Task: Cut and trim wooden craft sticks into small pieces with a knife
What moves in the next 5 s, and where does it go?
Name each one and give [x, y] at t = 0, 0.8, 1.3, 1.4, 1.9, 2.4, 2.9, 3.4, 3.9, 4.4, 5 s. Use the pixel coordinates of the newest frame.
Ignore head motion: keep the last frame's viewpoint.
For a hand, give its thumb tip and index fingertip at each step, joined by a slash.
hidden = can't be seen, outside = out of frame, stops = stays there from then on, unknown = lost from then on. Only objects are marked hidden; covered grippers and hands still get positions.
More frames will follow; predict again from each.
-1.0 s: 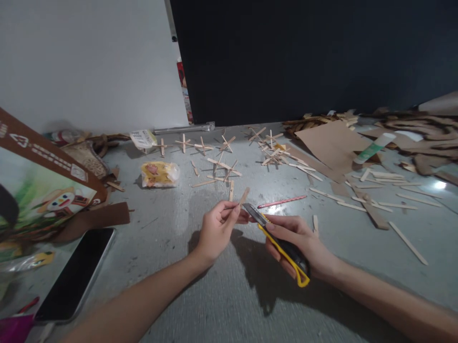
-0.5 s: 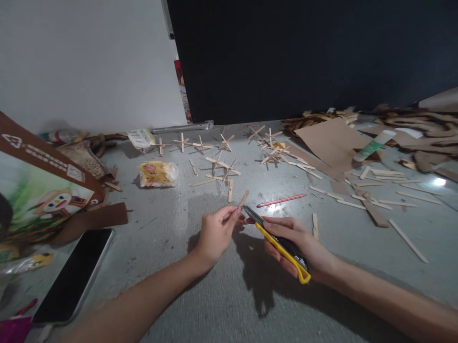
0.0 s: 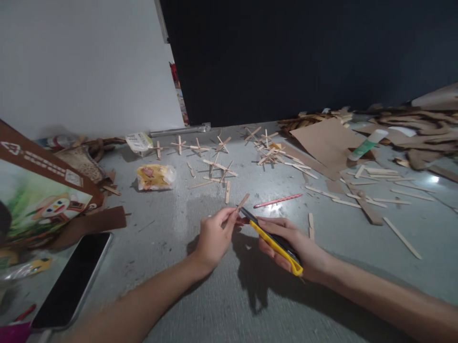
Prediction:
yellow and black utility knife: [273, 242] [274, 243] [273, 243] [272, 243] [273, 243] [274, 244] [274, 243] [274, 242] [271, 242] [275, 234] [265, 214]
wooden craft stick: [240, 205] [237, 203] [240, 206] [239, 205] [239, 205] [239, 206] [236, 205] [238, 205] [239, 205] [239, 205] [227, 198]
left hand: [237, 210]/[239, 214] [238, 209]/[239, 214] [238, 212]/[241, 215] [237, 211]/[240, 214] [238, 212]/[241, 215] [237, 213]/[240, 216] [236, 213]/[239, 218] [236, 212]/[239, 219] [237, 212]/[239, 218] [237, 213]/[240, 217] [233, 202]/[231, 205]
right hand: [256, 220]/[253, 235] [257, 220]/[254, 234] [256, 220]/[256, 236] [256, 220]/[254, 235] [256, 220]/[252, 234] [256, 221]/[253, 234] [256, 220]/[257, 235] [256, 220]/[258, 236] [255, 220]/[254, 234] [258, 219]/[254, 226] [262, 219]/[252, 208]

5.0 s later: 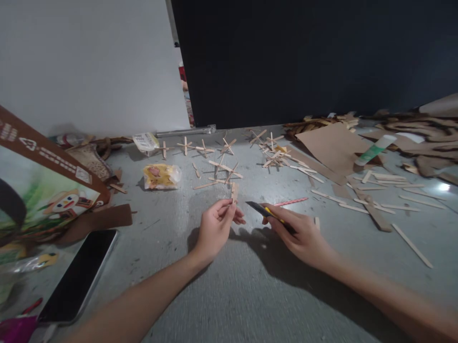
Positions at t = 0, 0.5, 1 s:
wooden craft stick: [234, 198] [241, 201] [243, 203]
left hand: [240, 202]/[237, 205] [246, 207]/[242, 212] [244, 208]/[242, 215]

